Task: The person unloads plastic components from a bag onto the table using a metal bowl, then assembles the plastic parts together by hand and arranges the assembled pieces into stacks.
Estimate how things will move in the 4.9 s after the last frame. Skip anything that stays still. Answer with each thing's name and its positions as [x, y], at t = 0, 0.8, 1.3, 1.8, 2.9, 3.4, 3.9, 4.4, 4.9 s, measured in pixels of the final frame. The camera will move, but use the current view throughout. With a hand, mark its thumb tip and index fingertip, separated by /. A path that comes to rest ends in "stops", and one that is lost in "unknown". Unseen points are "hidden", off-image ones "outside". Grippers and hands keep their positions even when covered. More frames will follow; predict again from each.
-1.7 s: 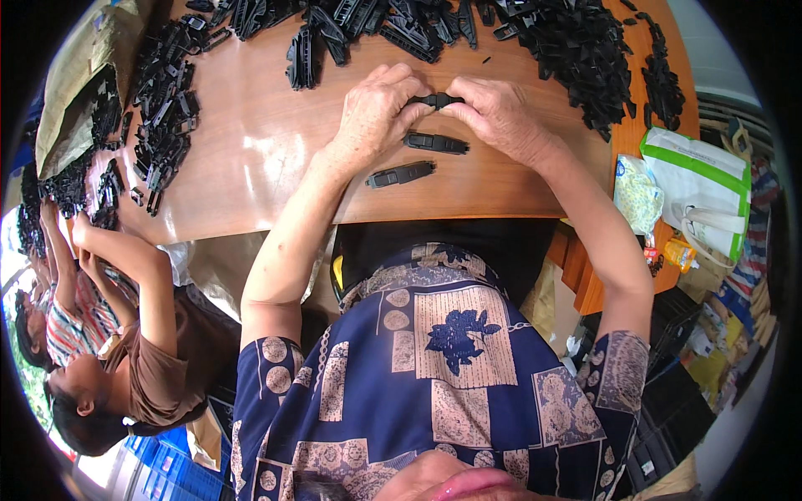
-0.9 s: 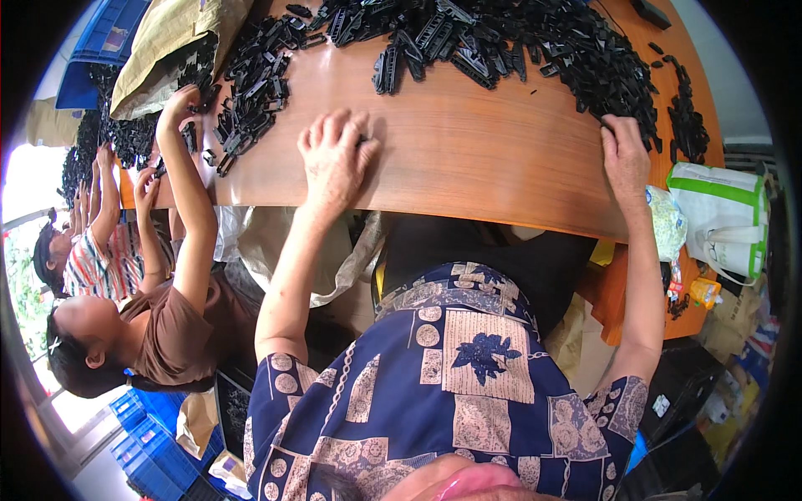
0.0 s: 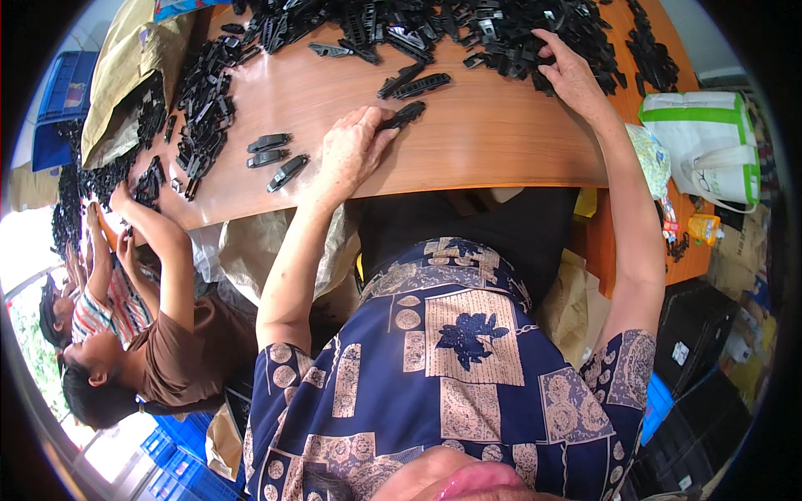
long black plastic buckle: [401, 118] [415, 133] [412, 133] [418, 140] [421, 141] [411, 141] [403, 153] stops
long black plastic buckle: [421, 85] [421, 85] [421, 85] [421, 85] [421, 85] [421, 85] [428, 88] [420, 96] [425, 102]
small black plastic clip: hidden [500, 104] [505, 106] [493, 121] [449, 142] hidden hidden hidden hidden
small black plastic clip: hidden hidden hidden hidden hidden hidden [518, 97] [518, 97] [506, 122]
left hand: [393, 133]/[388, 119] [405, 146]/[403, 128] [403, 145]/[401, 127] [406, 152]/[402, 137] [409, 155]/[407, 135] [394, 155]/[388, 138] [419, 97]/[422, 78] [424, 100]/[420, 80] [410, 123]/[442, 107]
right hand: [540, 65]/[533, 32] [492, 112]/[503, 104] [503, 106]/[516, 97] [495, 120]/[494, 114] [451, 155]/[459, 142] [441, 142]/[446, 130] [544, 93]/[544, 81] [533, 84]/[536, 79] [506, 129]/[505, 115]

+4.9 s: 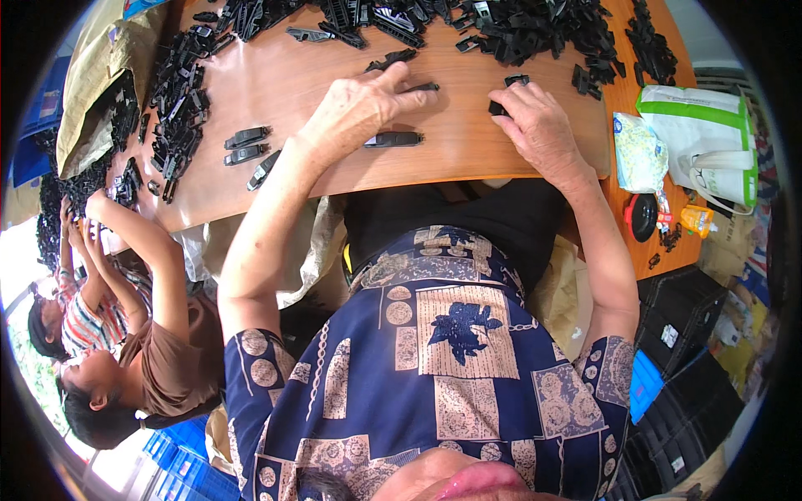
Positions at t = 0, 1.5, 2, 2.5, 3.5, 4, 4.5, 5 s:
long black plastic buckle: [247, 137] [247, 137] [247, 137] [247, 137] [247, 137] [263, 149] hidden hidden
long black plastic buckle: [246, 154] [246, 154] [246, 154] [246, 154] [246, 154] [271, 162] hidden hidden
long black plastic buckle: [392, 139] [392, 139] [392, 139] [392, 139] [392, 139] [329, 159] hidden hidden
long black plastic buckle: [414, 89] [409, 122] [409, 122] [409, 122] [409, 122] [345, 126] hidden hidden
long black plastic buckle: [392, 60] [389, 58] [435, 75] [418, 96] [404, 96] hidden hidden hidden
small black plastic clip: [516, 80] hidden [509, 96] [474, 96] hidden hidden hidden hidden
left hand: [397, 110]/[431, 93] [366, 70]/[361, 59] [414, 85]/[450, 68] [402, 106]/[408, 80] [393, 108]/[392, 91] [281, 167]/[265, 133] [294, 234]/[271, 217] [319, 193]/[316, 171]
right hand: [499, 116]/[499, 101] [517, 89]/[498, 70] [511, 105]/[512, 90] [475, 110]/[480, 98] [424, 102]/[432, 87] [370, 157]/[342, 129] [318, 247]/[285, 241] [357, 244]/[360, 240]

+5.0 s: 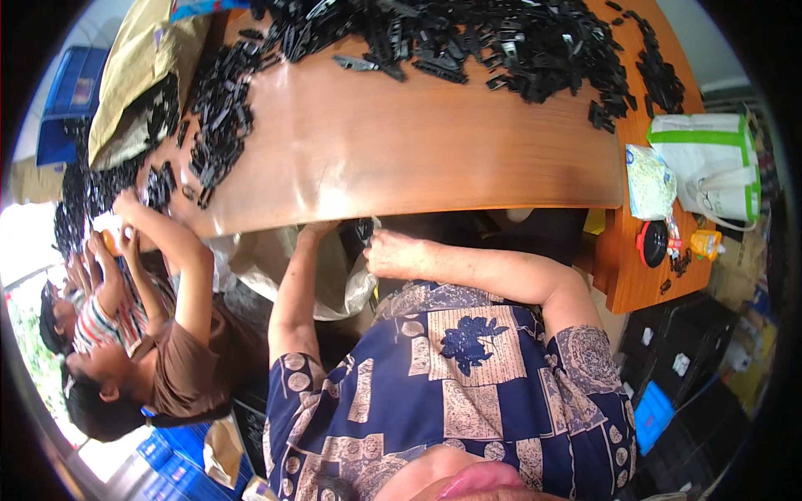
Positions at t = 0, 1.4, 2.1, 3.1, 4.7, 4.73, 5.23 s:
long black plastic buckle: hidden hidden [399, 133] [433, 164] [427, 171] stops
long black plastic buckle: hidden [399, 116] [405, 119] [405, 119] [433, 145] [434, 144] [443, 142]
small black plastic clip: hidden [486, 108] [480, 149] [458, 166] hidden hidden hidden
small black plastic clip: hidden hidden hidden hidden [492, 140] [489, 139] [472, 145]
left hand: [348, 216]/[345, 195] [386, 125]/[396, 96] [389, 145]/[388, 132] [423, 181]/[420, 164] [415, 153]/[414, 136] [417, 152]/[414, 135] [423, 152]/[419, 139]
right hand: [382, 267]/[386, 263] [513, 120]/[499, 98] [487, 152]/[489, 138] [452, 180]/[460, 164] [494, 148]/[495, 135] [490, 147]/[492, 133] [467, 154]/[478, 145]

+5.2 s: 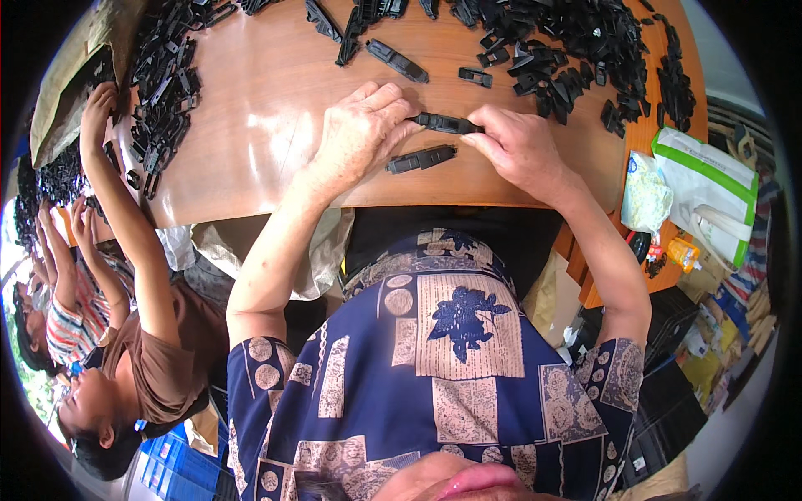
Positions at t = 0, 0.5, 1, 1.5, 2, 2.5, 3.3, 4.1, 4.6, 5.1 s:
long black plastic buckle: [397, 60] [397, 60] [409, 72] [421, 85] [426, 91] [450, 117] stops
long black plastic buckle: hidden hidden hidden hidden hidden hidden [370, 65] [418, 59] [408, 57] [425, 91]
small black plastic clip: [475, 78] [475, 78] [478, 88] [481, 99] [447, 90] hidden hidden hidden hidden hidden
small black plastic clip: hidden hidden hidden hidden hidden hidden [445, 50] [459, 65] hidden hidden
left hand: [412, 126]/[410, 111] [410, 123]/[408, 107] [406, 57]/[389, 37] [391, 86]/[389, 69] [402, 100]/[397, 84] [386, 70]/[365, 51] [352, 62]/[378, 43] [386, 62]/[396, 41] [399, 63]/[395, 48] [355, 31]/[371, 8]
right hand: [467, 137]/[480, 126] [442, 126]/[455, 115] [459, 75]/[442, 47] [480, 103]/[486, 92] [448, 98]/[460, 86] [495, 57]/[484, 47] [452, 48]/[447, 42] [459, 81]/[462, 64] [425, 68]/[440, 57] [491, 41]/[468, 23]

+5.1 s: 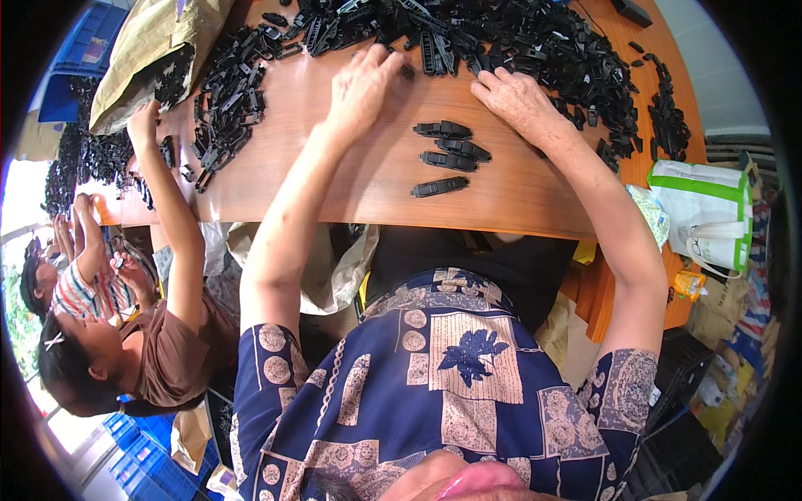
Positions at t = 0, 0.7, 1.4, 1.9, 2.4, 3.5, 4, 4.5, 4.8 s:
long black plastic buckle: [401, 68] [440, 111] [442, 105] [449, 113] [438, 123] hidden hidden hidden hidden
long black plastic buckle: [366, 69] [366, 69] [366, 69] [366, 69] [366, 69] [366, 69] [373, 82] [437, 147] [443, 155]
small black plastic clip: hidden hidden hidden hidden hidden hidden [545, 125] [531, 139] [497, 160]
left hand: [392, 84]/[405, 65] [444, 93]/[437, 89] [432, 115]/[428, 103] [434, 122]/[429, 112] [411, 146]/[402, 144] [333, 136]/[350, 114] [373, 92]/[372, 80] [417, 150]/[415, 138] [423, 159]/[425, 144]
right hand: [499, 96]/[480, 81] [480, 110]/[482, 99] [481, 103]/[482, 88] [467, 117]/[473, 108] [457, 128]/[457, 110] [542, 159]/[549, 140] [552, 138]/[555, 119] [534, 148]/[530, 139] [497, 167]/[497, 158]

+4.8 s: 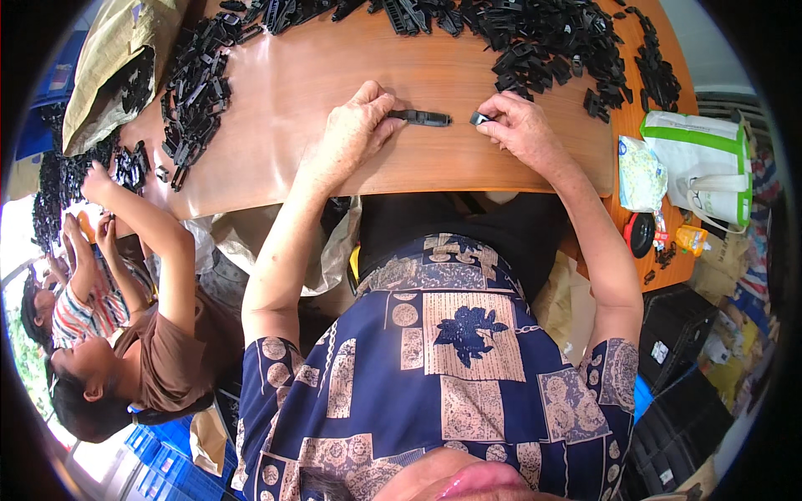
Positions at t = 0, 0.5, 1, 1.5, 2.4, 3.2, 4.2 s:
long black plastic buckle: [420, 118] [422, 119] [414, 119] [418, 141] stops
long black plastic buckle: hidden hidden hidden hidden [370, 74] [408, 110] [416, 122]
small black plastic clip: [480, 119] [455, 125] hidden hidden hidden hidden hidden
small black plastic clip: hidden [526, 101] [526, 101] [526, 101] [516, 107] [483, 108] hidden
left hand: [400, 125]/[400, 109] [409, 128]/[409, 114] [400, 132]/[401, 117] [420, 22]/outside [348, 79]/[372, 57] [394, 123]/[389, 105] [396, 131]/[395, 116]
right hand: [481, 126]/[479, 117] [455, 135]/[462, 123] [431, 132]/[441, 123] [477, 133]/[485, 133] [519, 110]/[510, 95] [482, 120]/[486, 106] [441, 120]/[445, 107]

